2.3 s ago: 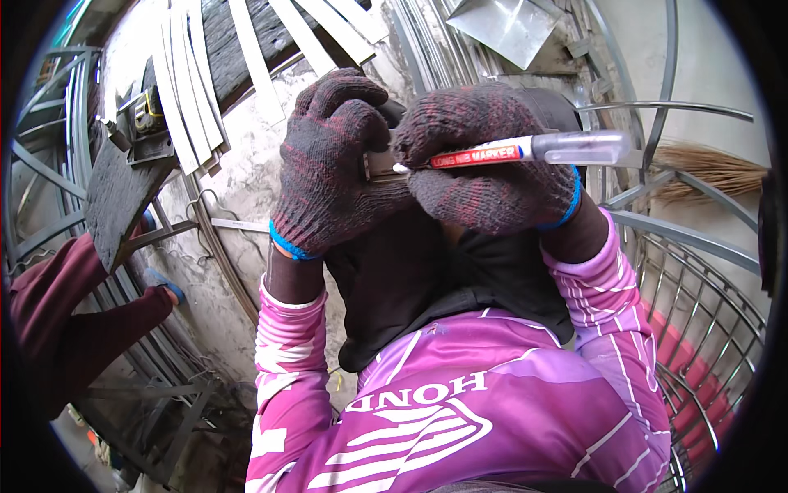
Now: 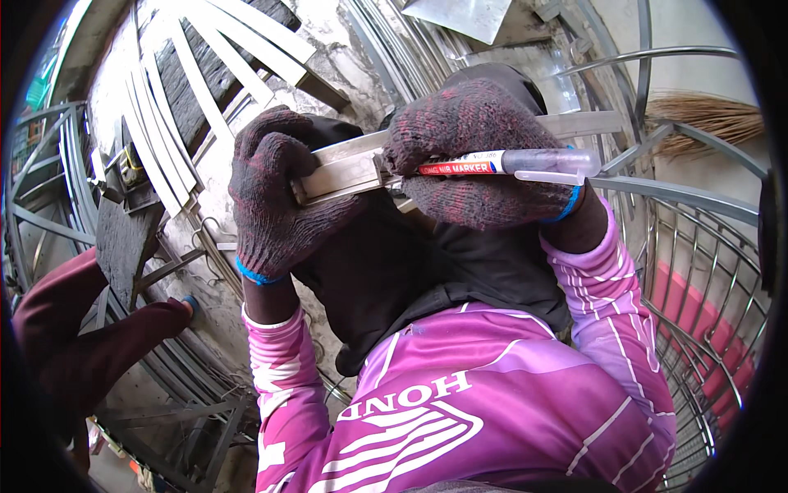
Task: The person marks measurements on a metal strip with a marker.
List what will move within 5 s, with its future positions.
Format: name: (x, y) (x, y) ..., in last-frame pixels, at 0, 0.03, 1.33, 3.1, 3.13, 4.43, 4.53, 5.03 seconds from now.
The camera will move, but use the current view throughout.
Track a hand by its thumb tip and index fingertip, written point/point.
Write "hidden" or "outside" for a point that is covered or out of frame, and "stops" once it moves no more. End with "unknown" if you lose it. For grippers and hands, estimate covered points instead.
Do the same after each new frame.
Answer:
red and white long-nib marker: (499, 163) (498, 163) (618, 115) (530, 80) (531, 81) (554, 112) (576, 91) (636, 138)
metal marking jig with tabs: (388, 163) (387, 162) (394, 159) (377, 176) stops
flat metal strip: (462, 145) (461, 145) (485, 139) (139, 132) (138, 129) hidden hidden hidden
flat metal strip: (197, 79) (197, 79) (197, 79) (197, 79) (197, 79) (199, 93) (269, 63) (455, 101)
left hand: (352, 192)/(303, 166) (351, 192)/(303, 166) (347, 188)/(295, 170) (182, 139)/(162, 138) (179, 137)/(158, 137) (423, 101)/(415, 9) (298, 94)/(198, 31) (342, 214)/(242, 115)
right hand: (413, 200)/(391, 161) (411, 203)/(391, 162) (541, 69)/(547, 47) (465, 52)/(459, 30) (464, 54)/(458, 31) (491, 70)/(466, 35) (513, 55)/(501, 27) (595, 90)/(596, 90)

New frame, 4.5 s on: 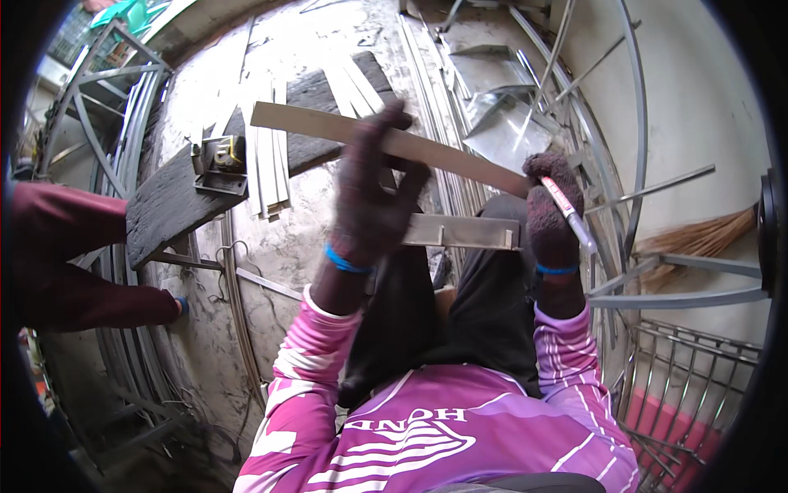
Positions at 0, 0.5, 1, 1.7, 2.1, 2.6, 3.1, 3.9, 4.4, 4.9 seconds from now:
red and white long-nib marker: (566, 211) (612, 254) (598, 256) (601, 254) (532, 271) (538, 269) (613, 243) (479, 244) (457, 244) (453, 247)
metal marking jig with tabs: (458, 232) (458, 232) (452, 231) (461, 232) (466, 231) (447, 236) (447, 233) (417, 238) (444, 235) (445, 236)
flat metal strip: (400, 144) (490, 215) (476, 240) (490, 240) (486, 243) (476, 240) (484, 240) (486, 244) stops
left hand: (422, 171)/(399, 107) (402, 261)/(378, 166) (410, 245)/(400, 179) (396, 241)/(384, 215) (413, 247)/(389, 220) (410, 251)/(391, 221) (412, 255)/(391, 225) (414, 254)/(393, 223) (414, 257)/(401, 214) (414, 256)/(400, 213)
right hand: (535, 186)/(532, 169) (586, 220)/(587, 220) (570, 221)/(571, 219) (588, 223)/(596, 204) (504, 256)/(520, 225) (513, 255)/(521, 230) (586, 217)/(597, 193) (428, 249)/(422, 225) (415, 254)/(415, 233) (412, 254)/(410, 235)

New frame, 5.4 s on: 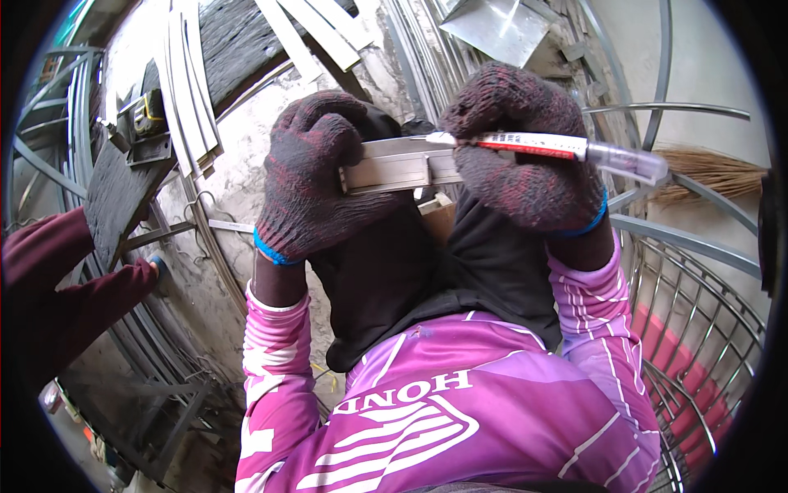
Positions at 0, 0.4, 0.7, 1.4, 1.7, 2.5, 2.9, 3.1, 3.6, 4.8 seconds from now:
red and white long-nib marker: (548, 147) (544, 153) (531, 163) (609, 145) (622, 153) (601, 163) (637, 180) (588, 175) (708, 180) (606, 202)
flat metal strip: (474, 163) (482, 160) (489, 159) (486, 160) (482, 157) (473, 158) (518, 154) (503, 155) (571, 115) (404, 107)
left hand: (391, 186)/(351, 155) (380, 186)/(343, 157) (386, 188)/(344, 159) (373, 185)/(337, 156) (377, 191)/(332, 160) (373, 195)/(326, 161) (353, 180)/(327, 158) (354, 162)/(340, 131) (450, 136)/(441, 15) (462, 114)/(472, 86)
right hand: (462, 173)/(453, 132) (463, 174)/(467, 146) (460, 177)/(458, 151) (542, 144)/(538, 119) (559, 153)/(564, 137) (541, 169)/(539, 145) (605, 130)/(610, 113) (574, 132)/(573, 122) (695, 89)/(706, 83) (568, 137)/(587, 116)

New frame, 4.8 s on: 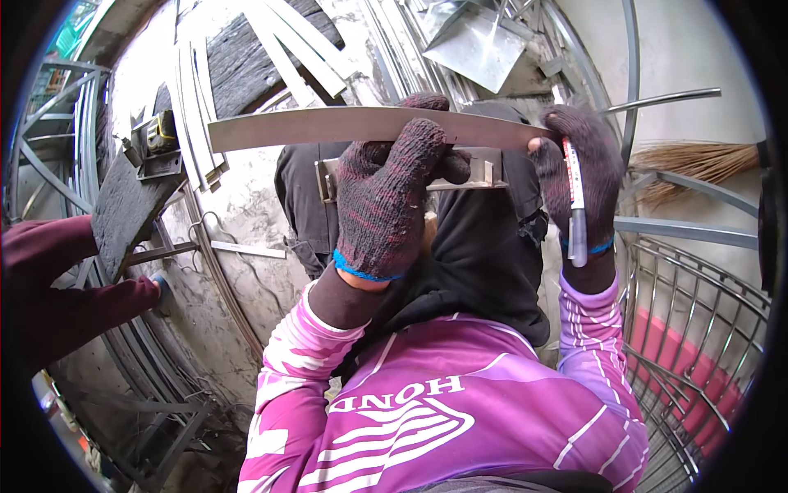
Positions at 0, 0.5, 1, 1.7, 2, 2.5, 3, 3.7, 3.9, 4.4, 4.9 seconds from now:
red and white long-nib marker: (575, 195) (594, 204) (589, 188) (588, 169) (567, 177) (579, 175) (583, 171) (590, 176) (571, 178) (553, 183) (597, 168)
flat metal strip: (382, 123) (446, 150) (447, 158) (459, 159) (460, 157) (457, 157) (450, 165) (453, 160) (459, 161) stops
left hand: (424, 123)/(437, 101) (370, 213)/(327, 104) (376, 188)/(344, 131) (369, 189)/(340, 156) (374, 186)/(335, 159) (371, 193)/(338, 160) (384, 187)/(344, 157) (377, 190)/(343, 147) (371, 188)/(343, 150) (364, 193)/(333, 161) (382, 186)/(345, 157)
right hand: (533, 139)/(549, 118) (558, 169)/(566, 157) (551, 149)/(556, 139) (554, 142)/(561, 115) (529, 148)/(533, 121) (534, 153)/(542, 124) (543, 150)/(547, 129) (553, 151)/(555, 125) (534, 149)/(536, 128) (525, 152)/(528, 122) (561, 134)/(568, 107)

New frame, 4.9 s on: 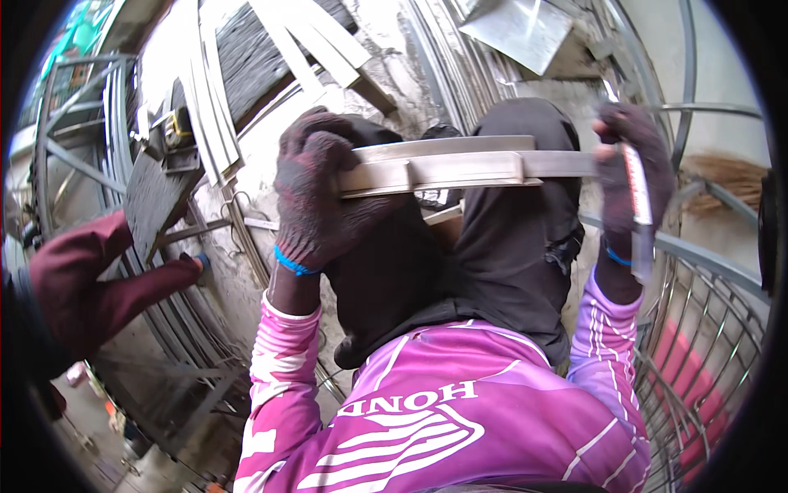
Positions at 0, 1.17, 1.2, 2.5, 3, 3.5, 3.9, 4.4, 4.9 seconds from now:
red and white long-nib marker: (637, 189) (435, 206) (434, 206) (537, 208) (522, 211) (650, 157) (612, 169) (641, 151) (598, 133)
metal marking jig with tabs: (437, 166) (423, 177) (424, 177) (425, 177) (422, 177) (438, 170) (431, 160) (384, 189) (384, 189)
flat metal strip: (480, 166) (472, 168) (473, 169) (499, 169) (497, 170) (493, 164) (496, 154) (400, 110) (187, 122)
left hand: (395, 188)/(352, 160) (393, 195)/(352, 153) (393, 197)/(354, 154) (401, 201)/(354, 164) (396, 197)/(350, 162) (386, 192)/(346, 162) (340, 169)/(311, 115) (353, 137)/(344, 66) (203, 152)/(183, 138)
right hand: (599, 142)/(609, 108) (368, 218)/(348, 188) (368, 218)/(347, 188) (462, 208)/(451, 181) (455, 216)/(458, 197) (595, 139)/(577, 95) (593, 129)/(593, 111) (613, 75)/(616, 58) (553, 81)/(556, 55)

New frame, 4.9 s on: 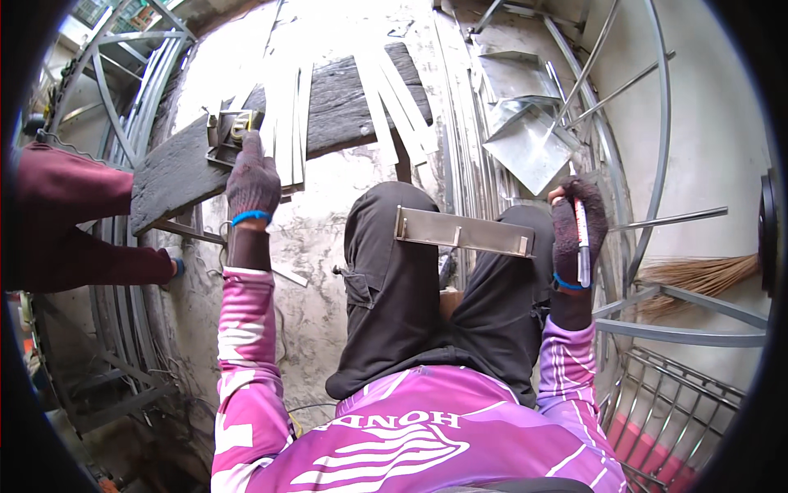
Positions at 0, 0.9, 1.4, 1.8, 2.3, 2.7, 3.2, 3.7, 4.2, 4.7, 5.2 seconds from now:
red and white long-nib marker: (581, 237) (569, 235) (589, 241) (582, 251) (598, 283) (592, 279) (580, 272) (583, 277) (596, 269) (572, 268) (561, 270)
metal marking jig with tabs: (464, 233) (464, 233) (464, 233) (464, 233) (464, 233) (466, 230) (476, 234) (471, 232) (484, 230) (480, 232) (474, 233)
flat metal strip: (268, 123) (290, 115) stops
flat metal strip: (373, 105) (375, 92) (426, 75) (505, 87) (508, 214) (493, 218) (508, 235) (525, 237) (509, 235) (504, 238) (502, 238)
left hand: (265, 156)/(253, 135) (394, 127)/(379, 117) (452, 138)/(461, 128) (558, 238)/(563, 212) (415, 249)/(402, 156) (424, 244)/(424, 160) (419, 240)/(418, 202) (413, 243)/(397, 211) (443, 250)/(422, 215) (435, 251)/(426, 216) (431, 247)/(423, 219)
right hand: (559, 200)/(566, 184) (547, 208)/(552, 193) (558, 196)/(567, 179) (557, 201)/(563, 190) (581, 253)/(582, 244) (570, 250)/(570, 242) (562, 250)/(563, 235) (558, 261)/(574, 234) (558, 260)/(587, 218) (533, 262)/(557, 224) (529, 262)/(543, 228)

